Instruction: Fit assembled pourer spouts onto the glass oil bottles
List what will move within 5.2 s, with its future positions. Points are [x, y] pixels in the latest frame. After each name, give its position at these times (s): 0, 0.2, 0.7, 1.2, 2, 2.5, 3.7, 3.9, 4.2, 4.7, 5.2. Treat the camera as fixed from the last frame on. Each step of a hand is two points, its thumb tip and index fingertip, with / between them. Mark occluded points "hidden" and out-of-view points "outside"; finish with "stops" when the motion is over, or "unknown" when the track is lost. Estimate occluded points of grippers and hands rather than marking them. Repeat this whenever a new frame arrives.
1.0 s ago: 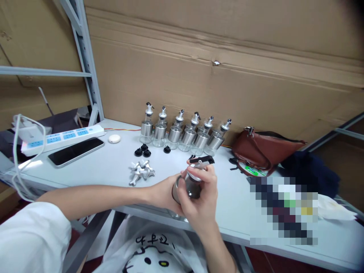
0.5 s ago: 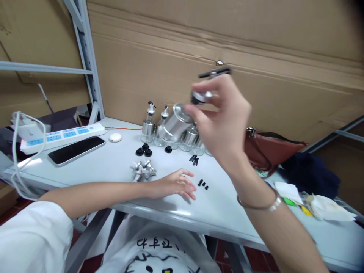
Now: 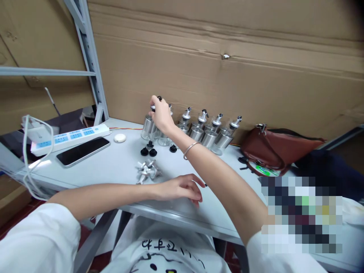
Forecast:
silver pourer spout: hidden hidden hidden hidden [161, 156] [194, 181] [195, 171] [195, 169] [196, 170] [195, 176] [191, 178]
black rubber stopper: [150, 145] [150, 145] [156, 148] [159, 150] stops
tiny black plug: [207, 184] [207, 184] [207, 184] [207, 184] [207, 184] [207, 184] hidden hidden hidden [206, 182] [201, 171]
left hand: [206, 201]/[204, 190] [206, 201]/[204, 192] [204, 204]/[201, 201] [208, 207]/[205, 200] [205, 202]/[204, 197] [200, 176]/[202, 190] [196, 167]/[196, 172] [197, 178]/[194, 164] [197, 169]/[196, 168] [201, 174]/[192, 175] [198, 171]/[192, 174]
right hand: [153, 111]/[149, 106] [154, 113]/[149, 108] [156, 132]/[149, 130] [164, 149]/[159, 151] [165, 154]/[159, 156] [195, 171]/[193, 171] [200, 169]/[201, 167] [199, 167]/[204, 166] [198, 173]/[203, 172] [210, 189]/[205, 185] [203, 172]/[200, 171]

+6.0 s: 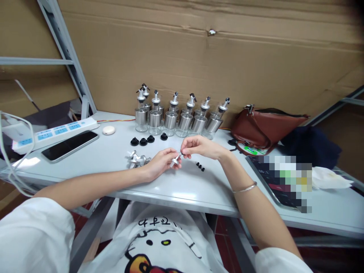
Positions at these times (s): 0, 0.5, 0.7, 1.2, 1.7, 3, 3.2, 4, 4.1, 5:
silver pourer spout: [175, 161] [177, 161] [178, 160] [186, 124] [188, 127] [167, 143] [174, 136] stops
black rubber stopper: [134, 142] [134, 142] [134, 142] [134, 142] hidden [160, 143] [166, 136] stops
left hand: [182, 154]/[179, 157] [184, 155]/[181, 159] [184, 155]/[183, 160] [157, 129]/[157, 124] [156, 144]/[153, 128] [159, 133]/[161, 127] [164, 139]/[163, 128] [169, 129]/[166, 142] [168, 128]/[163, 143] [170, 139]/[169, 140]
right hand: [182, 153]/[182, 153] [184, 158]/[176, 156] [184, 158]/[178, 158] [196, 130]/[192, 123] [195, 130]/[193, 124] [167, 149]/[178, 146] [176, 140]/[180, 136] [178, 140]/[183, 139] [177, 140]/[181, 140] [176, 140]/[178, 139]

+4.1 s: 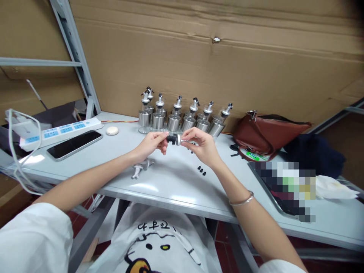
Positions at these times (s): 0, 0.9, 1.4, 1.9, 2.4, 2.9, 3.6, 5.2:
silver pourer spout: [178, 140] [177, 139] [177, 141] [177, 142] [173, 139] [174, 140] [172, 143] [204, 130]
black rubber stopper: [172, 140] [172, 139] [171, 141] [171, 141] [172, 143] [173, 143] [172, 147] [208, 133]
left hand: [171, 131]/[166, 145] [172, 142]/[172, 142] [172, 143]/[174, 142] [173, 147]/[170, 143] [171, 145]/[168, 145] [173, 147]/[167, 138] [170, 153]/[166, 142] unknown
right hand: [179, 143]/[184, 143] [179, 143]/[181, 142] [178, 145]/[181, 143] [178, 142]/[177, 141] [174, 144]/[169, 137] [176, 147]/[171, 140] [175, 153]/[171, 145] [205, 137]/[206, 131]

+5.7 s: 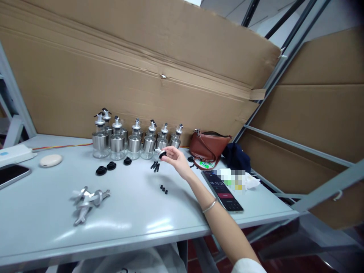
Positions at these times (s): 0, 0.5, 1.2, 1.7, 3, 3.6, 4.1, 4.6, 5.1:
silver pourer spout: [160, 152] [159, 154] [144, 158] [140, 157] [143, 173] [142, 172] [142, 171] [141, 172] [142, 176]
black rubber stopper: [163, 155] [158, 160] [144, 165] [134, 164] hidden hidden hidden hidden hidden
black spout lever cap: [158, 168] [158, 168] [158, 168] [158, 168] [149, 171] [147, 170] [147, 171] stops
right hand: [161, 157]/[163, 151] [157, 164]/[164, 156] [159, 158]/[156, 159] [161, 166]/[158, 166] [149, 169]/[152, 167] [149, 175]/[150, 168] [150, 172]/[149, 166] [149, 176]/[149, 166] [148, 179]/[149, 171]

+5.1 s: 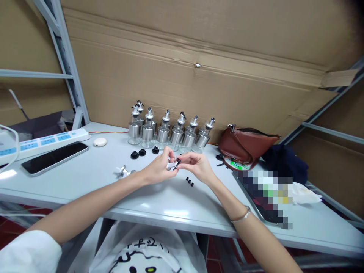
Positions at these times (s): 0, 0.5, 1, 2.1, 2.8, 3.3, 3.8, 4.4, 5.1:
left hand: [177, 170]/[171, 160] [182, 170]/[173, 158] [184, 166]/[170, 157] [185, 171]/[171, 155] [183, 170]/[174, 155] [183, 169]/[173, 162] [184, 173]/[173, 167] [183, 164]/[172, 165] [181, 174]/[172, 167]
right hand: [178, 168]/[178, 161] [180, 160]/[180, 155] [179, 164]/[179, 155] [182, 160]/[179, 156] [179, 163]/[178, 153] [180, 164]/[179, 153] [180, 162]/[179, 155] [179, 167]/[176, 157] [179, 167]/[178, 160]

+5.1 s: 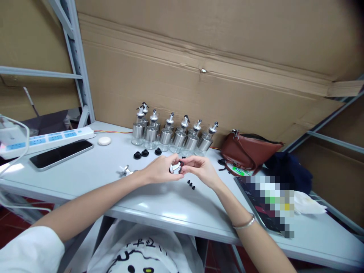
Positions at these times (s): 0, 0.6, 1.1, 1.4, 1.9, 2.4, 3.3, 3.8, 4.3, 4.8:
left hand: [183, 176]/[175, 169] [184, 167]/[175, 166] [181, 160]/[180, 164] [185, 167]/[178, 163] [186, 173]/[175, 165] [185, 172]/[174, 164] [183, 172]/[173, 166] [180, 172]/[173, 168] [178, 170]/[173, 168] [182, 170]/[174, 165]
right hand: [182, 169]/[181, 162] [183, 164]/[183, 159] [186, 159]/[184, 156] [185, 159]/[184, 156] [183, 163]/[181, 158] [181, 164]/[181, 159] [179, 164]/[181, 162] [178, 170]/[180, 165] [178, 169]/[179, 165] [180, 163]/[181, 161]

